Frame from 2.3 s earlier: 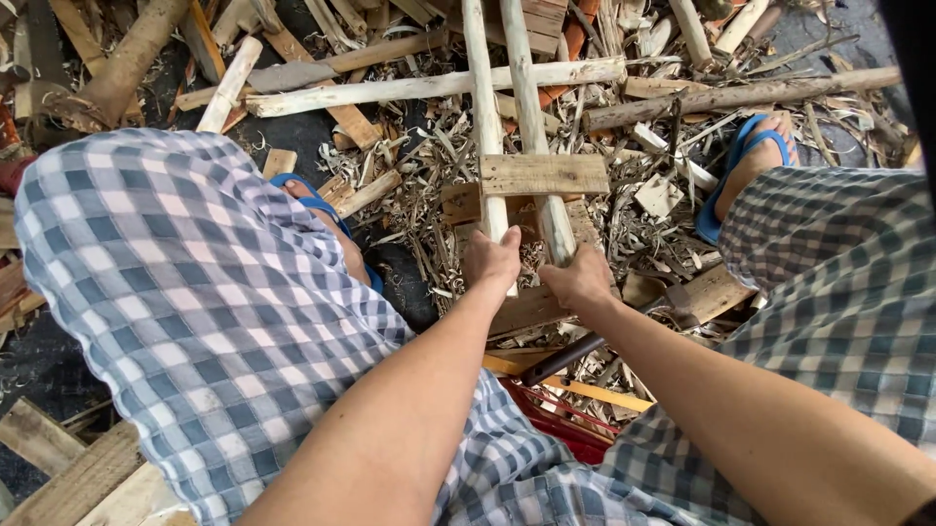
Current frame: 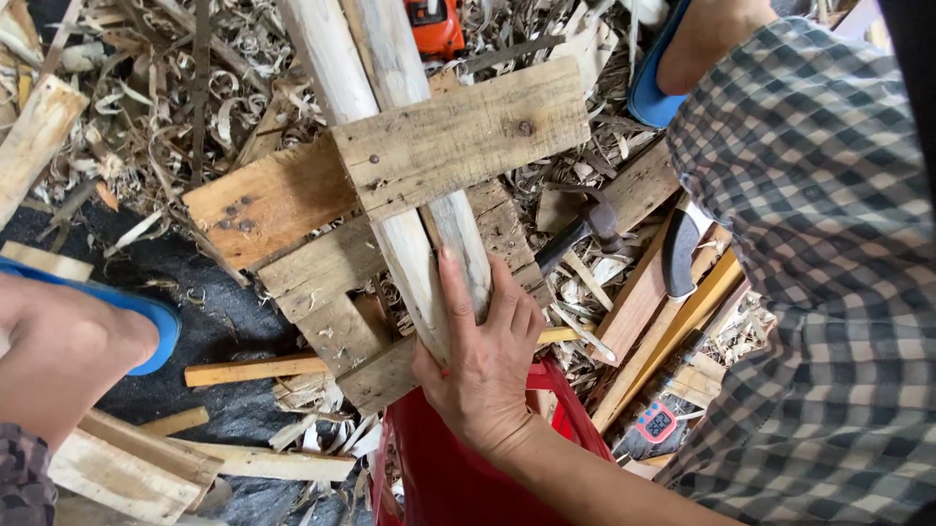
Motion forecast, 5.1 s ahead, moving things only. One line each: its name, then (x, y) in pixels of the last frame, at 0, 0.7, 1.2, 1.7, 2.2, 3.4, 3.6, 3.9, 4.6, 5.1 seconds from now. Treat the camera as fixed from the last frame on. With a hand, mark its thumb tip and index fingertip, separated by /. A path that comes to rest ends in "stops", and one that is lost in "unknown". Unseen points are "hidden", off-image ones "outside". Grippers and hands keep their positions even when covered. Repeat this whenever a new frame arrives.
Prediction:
peeled white pole with nailed cross plank: (351, 110) (353, 116) (297, 47) (263, 46) (213, 57) (224, 53) (215, 54) (189, 63) (146, 112) (121, 131)
peeled pale wooden pole: (402, 80) (401, 81) (338, 22) (322, 9) (328, 17) (337, 12) (337, 12) (337, 12) (360, 24) (340, 33)
right hand: (424, 343)/(446, 253) (431, 367)/(447, 268) (414, 367)/(437, 248) (427, 322)/(458, 259) (422, 285)/(457, 245) (502, 72)/(514, 74) (502, 75)/(515, 78) (484, 90)/(496, 96) (448, 259)/(480, 196) (434, 272)/(461, 207)

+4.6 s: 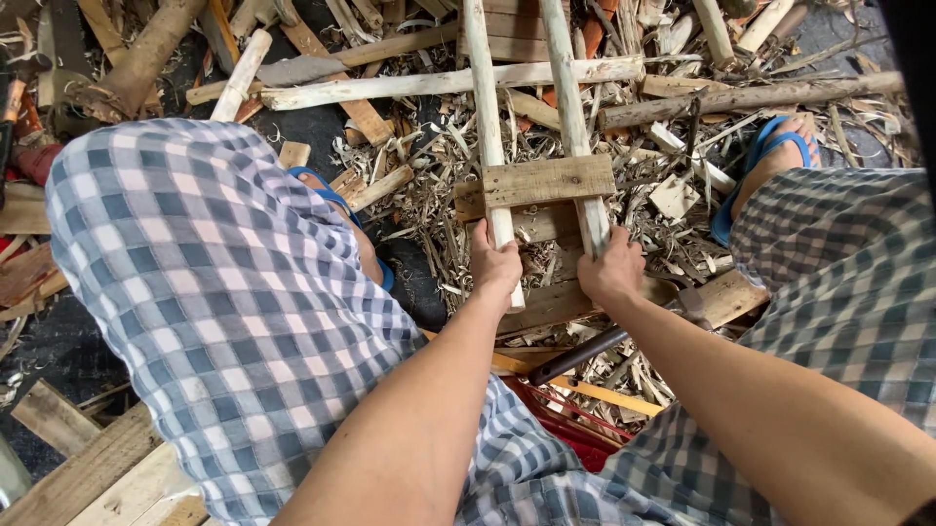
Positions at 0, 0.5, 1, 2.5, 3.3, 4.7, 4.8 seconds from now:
peeled white pole with nailed cross plank: (491, 146) (486, 149) (507, 133) (526, 120) (492, 133) (494, 142) (492, 141)
peeled pale wooden pole: (575, 134) (566, 136) (597, 118) (624, 114) (593, 118) (569, 140) (568, 139)
left hand: (510, 245)/(485, 224) (510, 247)/(483, 225) (532, 236)/(504, 213) (543, 224)/(512, 201) (514, 233)/(489, 212) (498, 241)/(482, 243) (515, 256)/(486, 246)
right hand: (583, 259)/(609, 232) (573, 263)/(598, 232) (602, 256)/(632, 232) (628, 260)/(653, 241) (597, 268)/(624, 240) (584, 255)/(594, 251) (574, 265)/(588, 248)

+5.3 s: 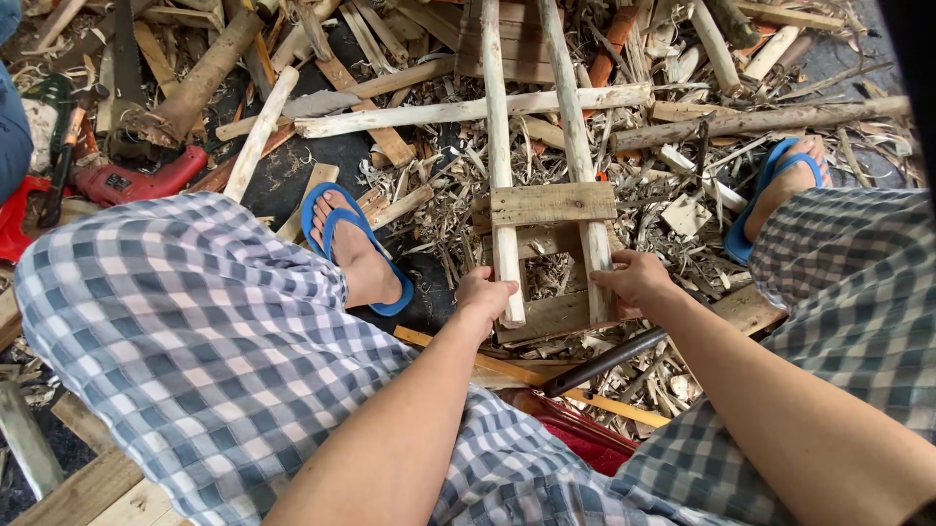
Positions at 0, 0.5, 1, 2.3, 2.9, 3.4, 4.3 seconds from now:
left hand: (518, 287)/(493, 277) (517, 284)/(492, 279) (512, 282)/(494, 278) (509, 283)/(490, 277) (518, 333)/(495, 245) (513, 324)/(506, 259) (534, 270)/(534, 256)
right hand: (588, 278)/(602, 262) (584, 274)/(608, 256) (596, 269)/(607, 261) (594, 277)/(608, 271) (591, 272)/(606, 267) (593, 270)/(607, 267) (669, 300)/(669, 307)

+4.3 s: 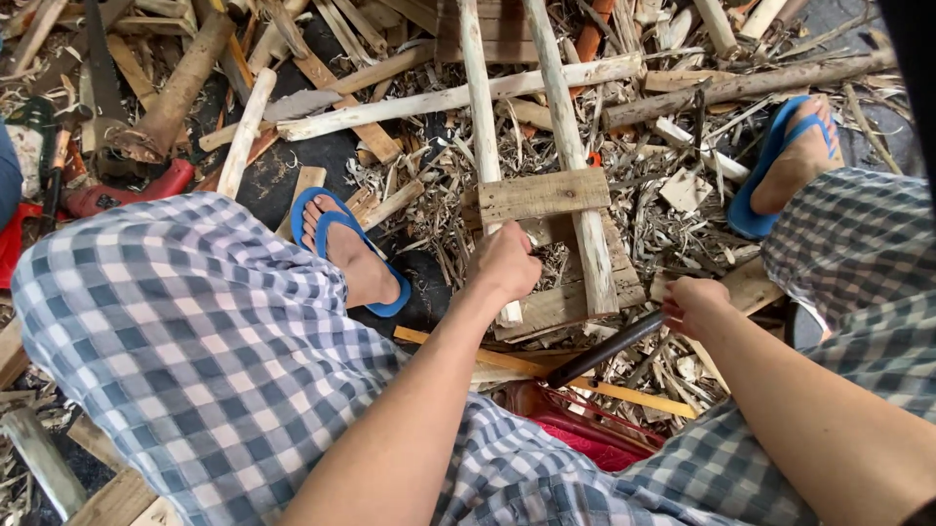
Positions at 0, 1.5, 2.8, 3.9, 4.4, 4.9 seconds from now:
left hand: (526, 266)/(526, 251) (582, 260)/(589, 259) (240, 402)/(232, 402) unknown
right hand: (671, 284)/(672, 291) (680, 225)/(688, 232) (723, 271)/(712, 270) (710, 284)/(700, 282) (718, 270)/(706, 264) (719, 201)/(705, 191)

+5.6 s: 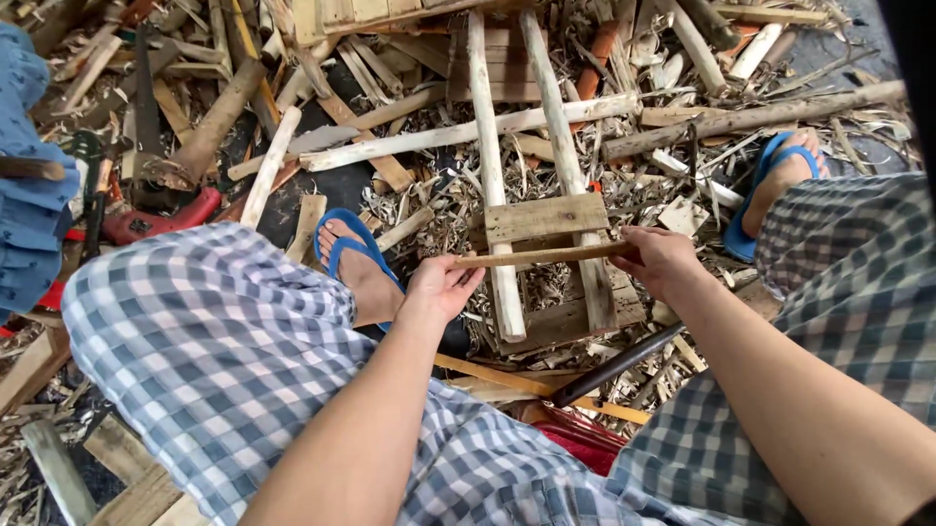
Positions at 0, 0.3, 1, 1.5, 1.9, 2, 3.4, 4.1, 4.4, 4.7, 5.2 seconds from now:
thin flat wooden slat: (541, 256) (545, 304) (543, 339) stops
left hand: (450, 255)/(455, 256) (449, 296)/(448, 295) (451, 346)/(457, 349) (440, 346)/(454, 346) (442, 350)/(452, 351) (445, 350)/(451, 352) (436, 348)/(452, 347) stops
right hand: (623, 225)/(627, 228) (624, 286)/(628, 280) (628, 321)/(618, 308) (632, 316)/(622, 304) (634, 312)/(626, 301) (633, 314)/(626, 301) (619, 301)/(619, 294) (588, 301)/(610, 298) (598, 286)/(619, 293) (622, 301)/(645, 313) (629, 318)/(629, 316)

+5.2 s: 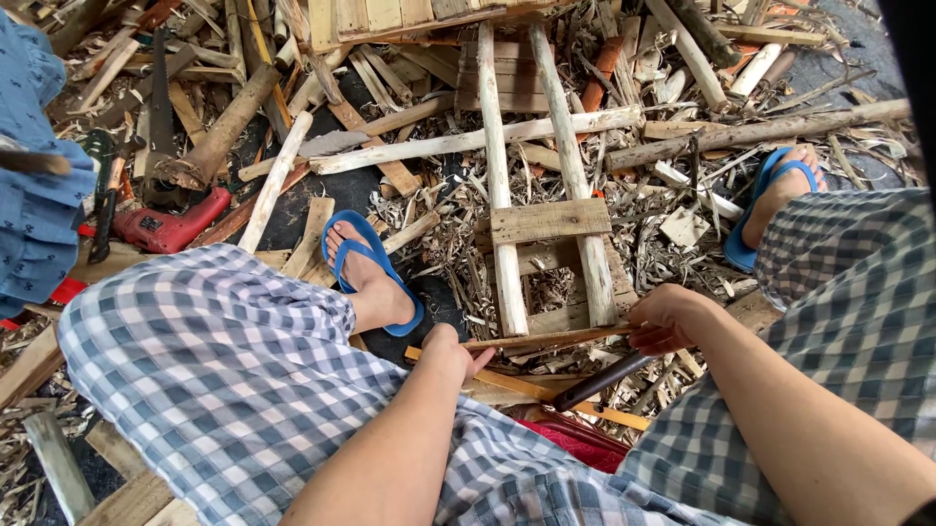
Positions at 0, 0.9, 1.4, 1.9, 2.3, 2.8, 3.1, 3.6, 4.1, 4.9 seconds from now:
left hand: (439, 343)/(457, 347) (447, 328)/(447, 343) (446, 328)/(447, 340) (446, 328)/(447, 338) (449, 332)/(448, 335) (451, 334)/(449, 338) (462, 332)/(457, 349) stops
right hand: (629, 320)/(630, 318) (627, 321)/(631, 330) (625, 315)/(633, 326) (629, 327)/(632, 330) (626, 322)/(634, 327) (623, 327)/(631, 327) (624, 323)/(632, 327) (625, 326)/(632, 331) (623, 326)/(633, 333) (607, 301)/(627, 311)

